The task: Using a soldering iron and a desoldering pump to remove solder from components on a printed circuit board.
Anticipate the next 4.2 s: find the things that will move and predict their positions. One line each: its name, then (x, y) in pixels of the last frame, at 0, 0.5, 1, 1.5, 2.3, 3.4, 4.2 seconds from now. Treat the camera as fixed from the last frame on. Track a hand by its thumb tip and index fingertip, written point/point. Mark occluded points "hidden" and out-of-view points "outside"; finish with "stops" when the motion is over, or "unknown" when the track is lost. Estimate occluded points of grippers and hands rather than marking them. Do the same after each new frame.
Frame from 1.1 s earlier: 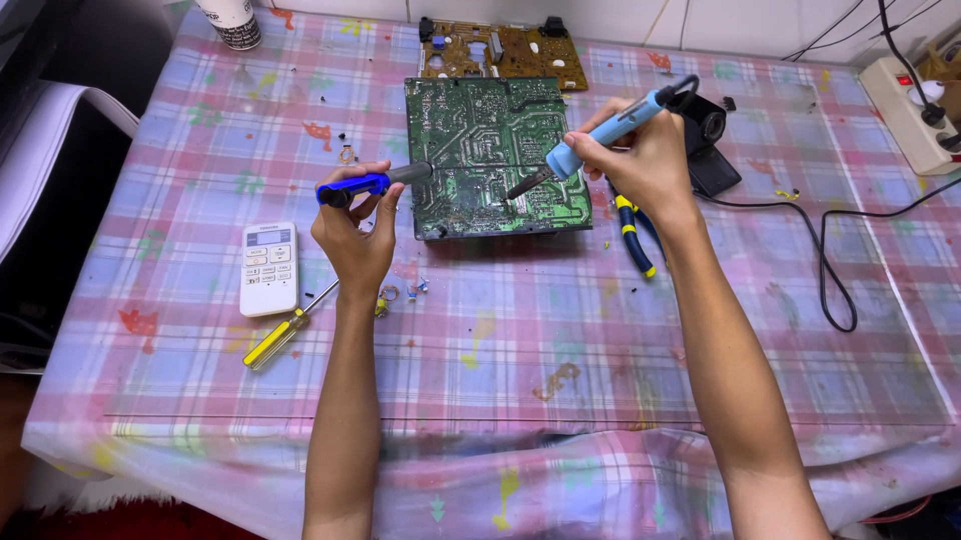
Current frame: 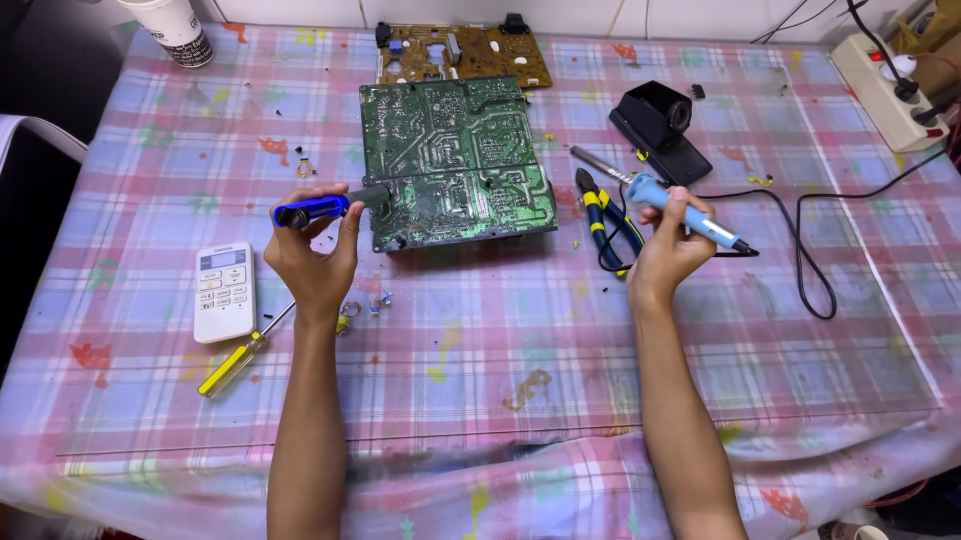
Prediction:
light blue soldering iron: (664, 199) (771, 204) (730, 158) (708, 162) stops
blue desoldering pump: (330, 206) (315, 206) (308, 206) (303, 204) (273, 207) (257, 205) (272, 216)
green circuit board: (455, 162) (455, 162) (455, 162) (455, 162) (444, 163) (450, 114) (479, 116)
left hand: (360, 200)/(321, 193) (348, 200)/(308, 191) (340, 200)/(304, 194) (337, 192)/(304, 187) (308, 193)/(267, 188) (289, 195)/(240, 187) (295, 207)/(265, 202)
right hand: (682, 191)/(675, 195) (801, 202)/(782, 203) (759, 150)/(752, 156) (615, 197)/(626, 186) (512, 219)/(519, 230) (532, 92)/(548, 105) (575, 50)/(573, 51)

